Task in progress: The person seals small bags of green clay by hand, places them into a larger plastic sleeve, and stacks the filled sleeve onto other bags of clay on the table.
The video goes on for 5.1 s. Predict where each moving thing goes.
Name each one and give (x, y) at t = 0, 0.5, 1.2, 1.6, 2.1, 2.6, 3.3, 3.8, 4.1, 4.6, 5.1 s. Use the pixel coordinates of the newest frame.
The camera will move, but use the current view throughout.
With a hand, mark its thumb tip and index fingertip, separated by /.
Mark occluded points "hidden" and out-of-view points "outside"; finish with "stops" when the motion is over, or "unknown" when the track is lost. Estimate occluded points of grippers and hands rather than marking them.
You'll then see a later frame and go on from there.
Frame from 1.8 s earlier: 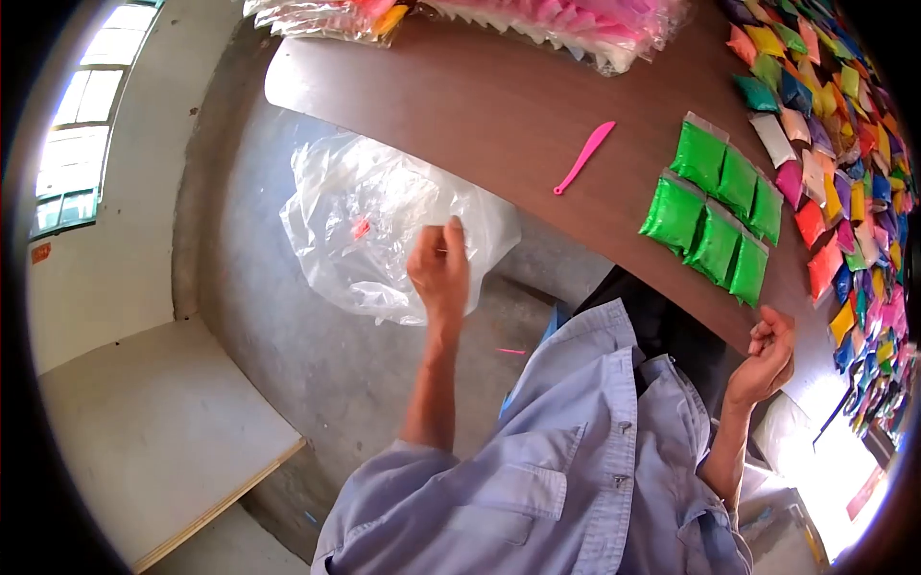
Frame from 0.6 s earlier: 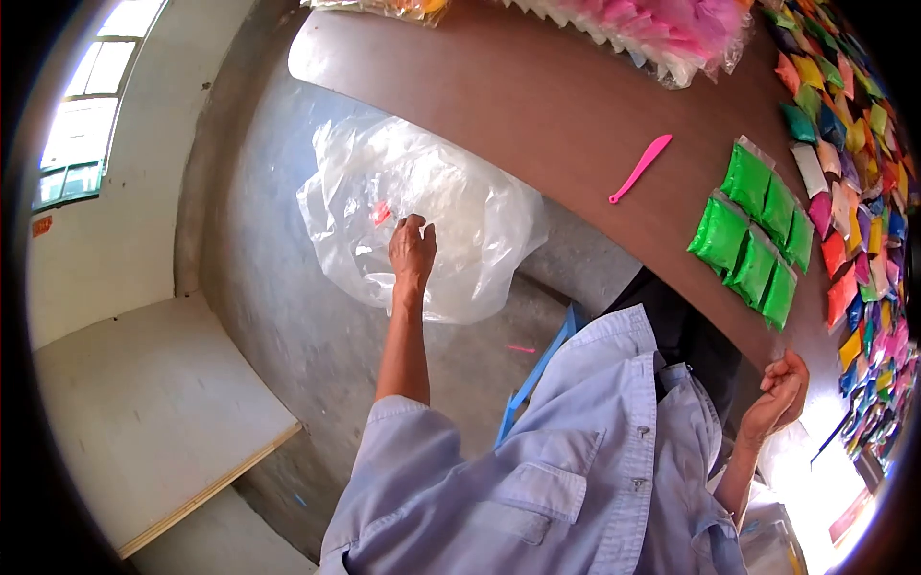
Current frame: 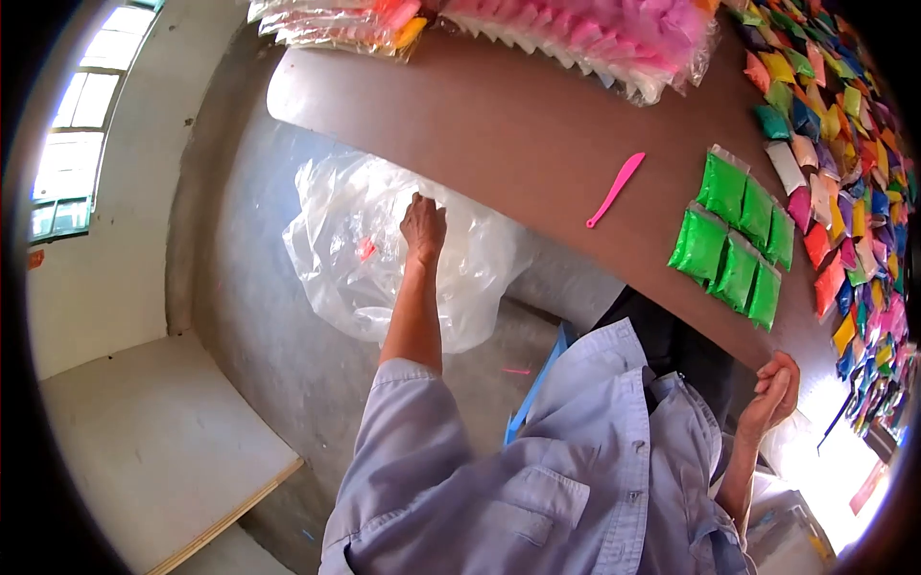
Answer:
clear plastic sleeve: hidden hidden (366, 270) (549, 263) (785, 348) (847, 349) (824, 416) (825, 383) (834, 358) (820, 366) (811, 429)
left hand: (441, 212)/(432, 207) (427, 211)/(424, 206) (309, 276)/(312, 273) (408, 353)/(416, 344) (775, 344)/(756, 307) (777, 425)/(783, 406) (760, 453)/(775, 459) (766, 415)/(768, 415) (804, 405)/(799, 373) (760, 401)/(760, 398) (752, 418)/(762, 416)
right hand: (785, 373)/(776, 354) (785, 372)/(774, 356) (790, 372)/(777, 354) (734, 378)/(749, 324) (782, 374)/(775, 361) (849, 374)/(829, 356) (864, 380)/(863, 352) (854, 385)/(855, 374) (854, 382)/(856, 374) (854, 382)/(859, 371) (863, 373)/(864, 362)

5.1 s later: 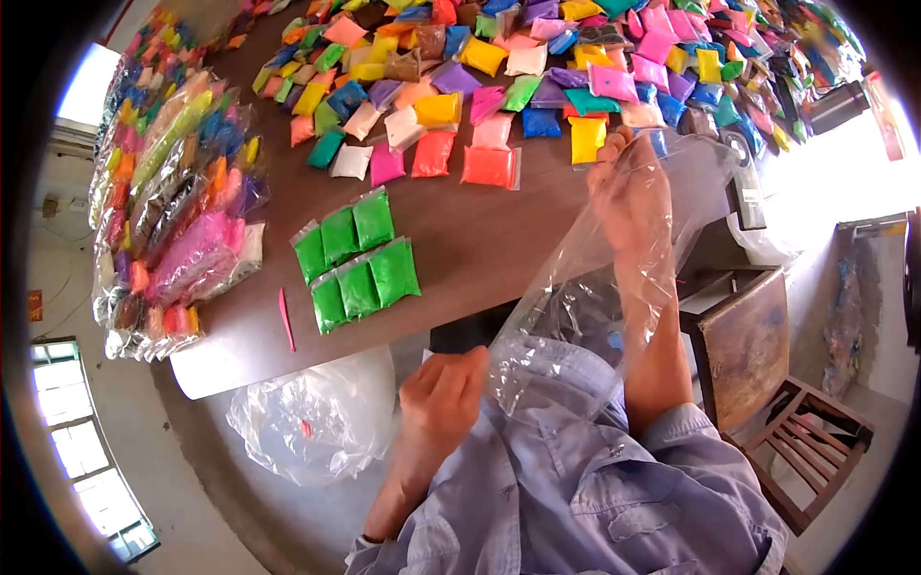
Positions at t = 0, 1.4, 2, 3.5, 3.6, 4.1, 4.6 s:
clear plastic sleeve: (604, 280) (512, 159) (459, 158) (489, 192) (489, 191) (486, 172) (480, 196)
left hand: (476, 360)/(475, 353) (476, 254)/(466, 257) (541, 291)/(533, 266) (506, 230)/(485, 200) (506, 230)/(483, 198) (525, 256)/(526, 226) (387, 272)/(375, 250)
right hand: (645, 131)/(622, 127) (551, 198)/(523, 188) (501, 134)/(470, 150) (562, 241)/(564, 250) (562, 239)/(566, 247) (559, 217)/(559, 213) (559, 217)/(559, 209)

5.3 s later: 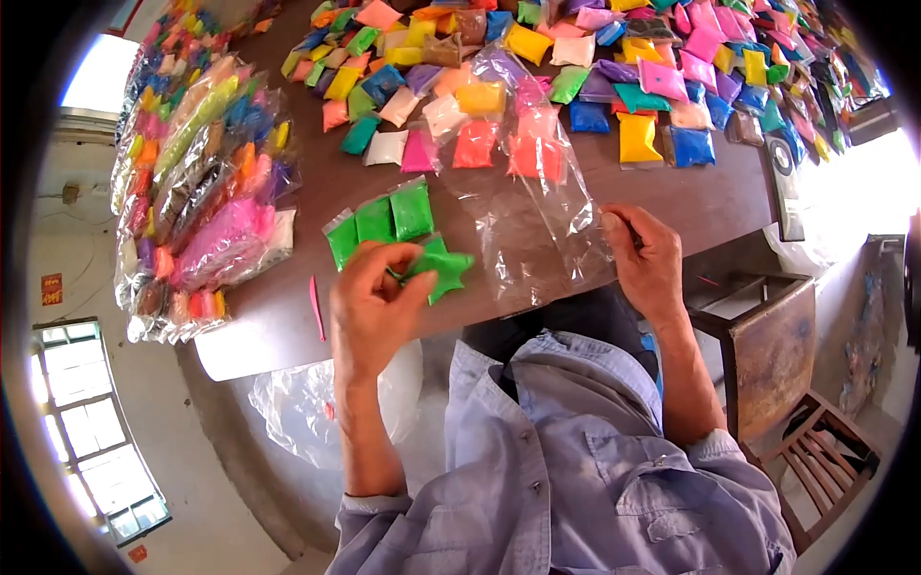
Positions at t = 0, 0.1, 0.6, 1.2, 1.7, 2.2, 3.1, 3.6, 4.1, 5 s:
clear plastic sleeve: (530, 187) (530, 185) (520, 161) (521, 159) (534, 145) (529, 155) (526, 180) (526, 177) (524, 179) (530, 165)
green clay packet: (440, 266) (448, 249) (580, 243) (577, 235) (598, 232) (587, 243) (580, 249) stops
green clay packet: (446, 286) (446, 286) (446, 286) (446, 286) (446, 286) (446, 286) (446, 286) (446, 286) (431, 266) (528, 229)
left hand: (428, 278)/(414, 250) (436, 268)/(423, 248) (561, 260)/(556, 241) (557, 252)/(551, 238) (575, 255)/(576, 237) (565, 262)/(569, 243) outside outside (433, 284)/(416, 268) (515, 244)/(502, 231)
right hand: (608, 219)/(606, 212) (607, 220)/(604, 212) (611, 217)/(608, 209) (589, 251)/(600, 241) (595, 251)/(603, 240) (605, 231)/(604, 218) (601, 238)/(601, 226) (615, 231)/(614, 221) (607, 233)/(607, 221) (604, 234)/(606, 219)

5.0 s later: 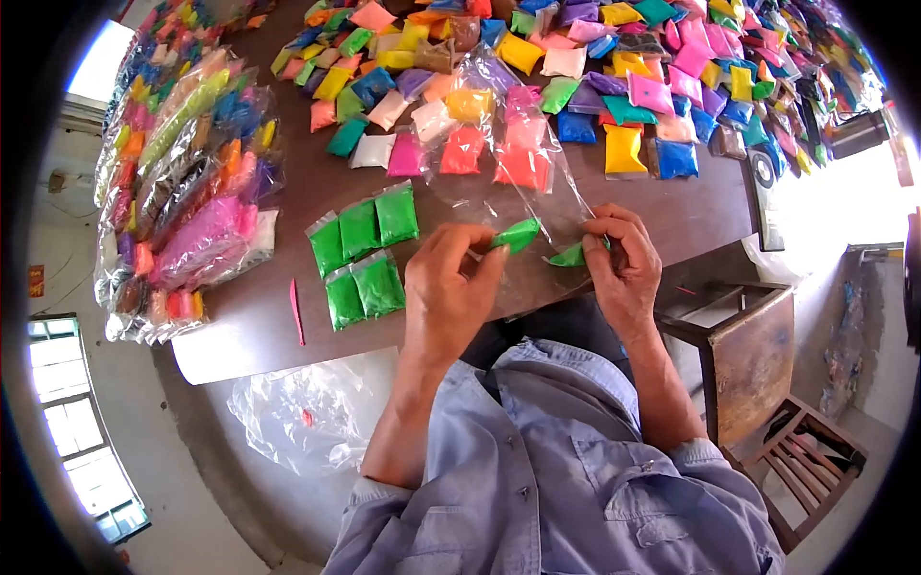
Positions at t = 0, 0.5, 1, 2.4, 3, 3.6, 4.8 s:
green clay packet: (515, 236) (574, 232) (568, 237) (565, 238) stops
green clay packet: (378, 285) (378, 285) (378, 285) (513, 221) (559, 217) (555, 224) (556, 224)
green clay packet: (344, 299) (344, 299) (344, 299) (344, 299) (344, 299) (344, 299) (494, 208)
left hand: (502, 250)/(489, 237) (545, 246)/(543, 231) (540, 253)/(545, 232) (496, 228)/(490, 221) (518, 233)/(525, 218) (466, 262)/(462, 248) (488, 221)/(474, 209)
right hand: (589, 242)/(591, 228) (590, 238)/(596, 207) (593, 222)/(593, 204) (593, 225)/(594, 205) (585, 224)/(587, 200) stops

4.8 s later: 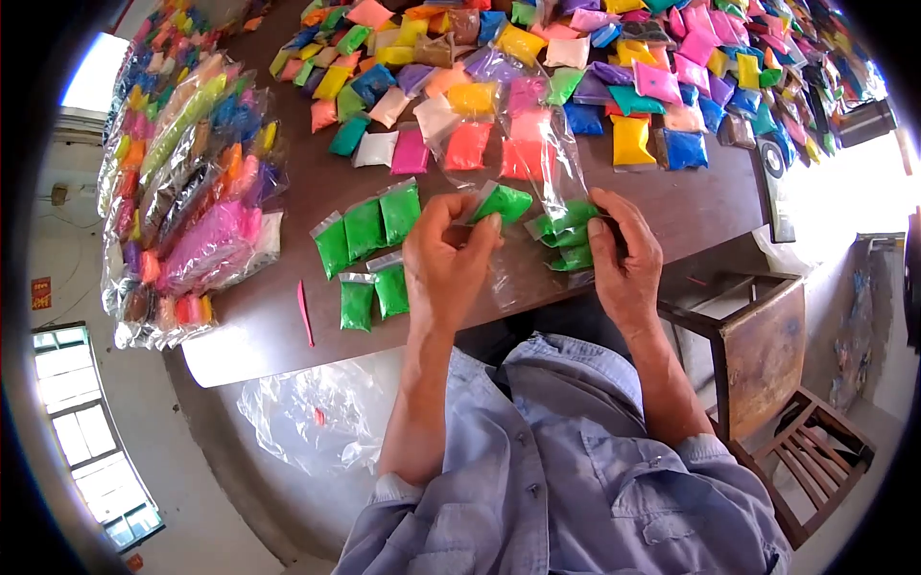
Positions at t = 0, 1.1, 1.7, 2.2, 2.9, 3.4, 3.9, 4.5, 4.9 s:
clear plastic sleeve: (525, 172) (515, 175) (510, 198) (517, 194) (518, 180) (520, 178) (526, 176) (522, 182) (522, 186)
green clay packet: (573, 260) (555, 289) (554, 287) (555, 287) (556, 285) (555, 284) (555, 283) (563, 298) (561, 298)
green clay packet: (568, 237) (549, 266) (547, 265) (548, 265) (550, 263) (549, 262) (548, 262) (557, 276) (555, 276)
green clay packet: (564, 218) (547, 244) (542, 244) (541, 245) (544, 243) (544, 242) (544, 242) (551, 256) (548, 256)
green clay packet: (501, 204) (550, 221) (543, 220) (542, 221) (543, 227) (543, 225) (544, 224) (553, 231) (550, 229)
green clay packet: (355, 303) (355, 303) (350, 297) (352, 326) (535, 215) (540, 206) (541, 207) (550, 212) (550, 211)
left hand: (495, 218)/(480, 205) (505, 243)/(519, 215) (364, 289)/(350, 274) (345, 324)/(334, 314) (496, 218)/(495, 203) (486, 216)/(498, 193) (488, 228)/(498, 188) (508, 240)/(522, 211) (507, 237)/(520, 209)
right hand: (596, 224)/(596, 197) (573, 240)/(569, 200) (576, 238)/(574, 199) (578, 236)/(579, 198) (572, 234)/(580, 187) (570, 235)/(579, 180) (571, 234)/(580, 179) (575, 230)/(575, 190) (575, 223)/(570, 190)

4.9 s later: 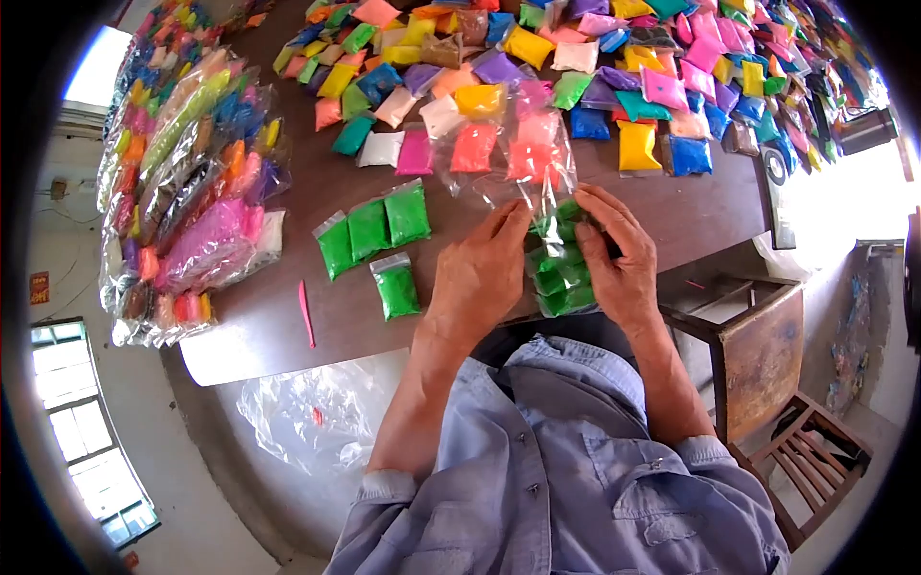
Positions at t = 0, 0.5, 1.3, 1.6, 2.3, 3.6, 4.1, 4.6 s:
clear plastic sleeve: (530, 190) (520, 206) (520, 206) (522, 199) (528, 198) (523, 209) (526, 214) (527, 216)
green clay packet: (561, 280) (560, 281) (563, 288) (561, 290) (562, 291) (567, 299) stops
green clay packet: (554, 260) (552, 261) (552, 269) (553, 271) (555, 272) (557, 281) stops
green clay packet: (557, 233) (553, 234) (548, 241) (549, 241) (547, 243) (550, 257) stops
green clay packet: (558, 216) (538, 221) (534, 229) (545, 226) (550, 224) (551, 236) stops
green clay packet: (396, 287) (393, 290) (440, 244) (528, 211) (545, 205) (545, 217) stops
left hand: (514, 240)/(527, 212) (386, 290)/(370, 280) (414, 256)/(405, 239) (494, 218)/(494, 203) (501, 226)/(510, 200) (507, 252)/(516, 220) stops
right hand: (582, 227)/(578, 195) (580, 229)/(578, 197) (578, 237)/(576, 203) (577, 240)/(579, 194) (576, 243)/(575, 186) stops

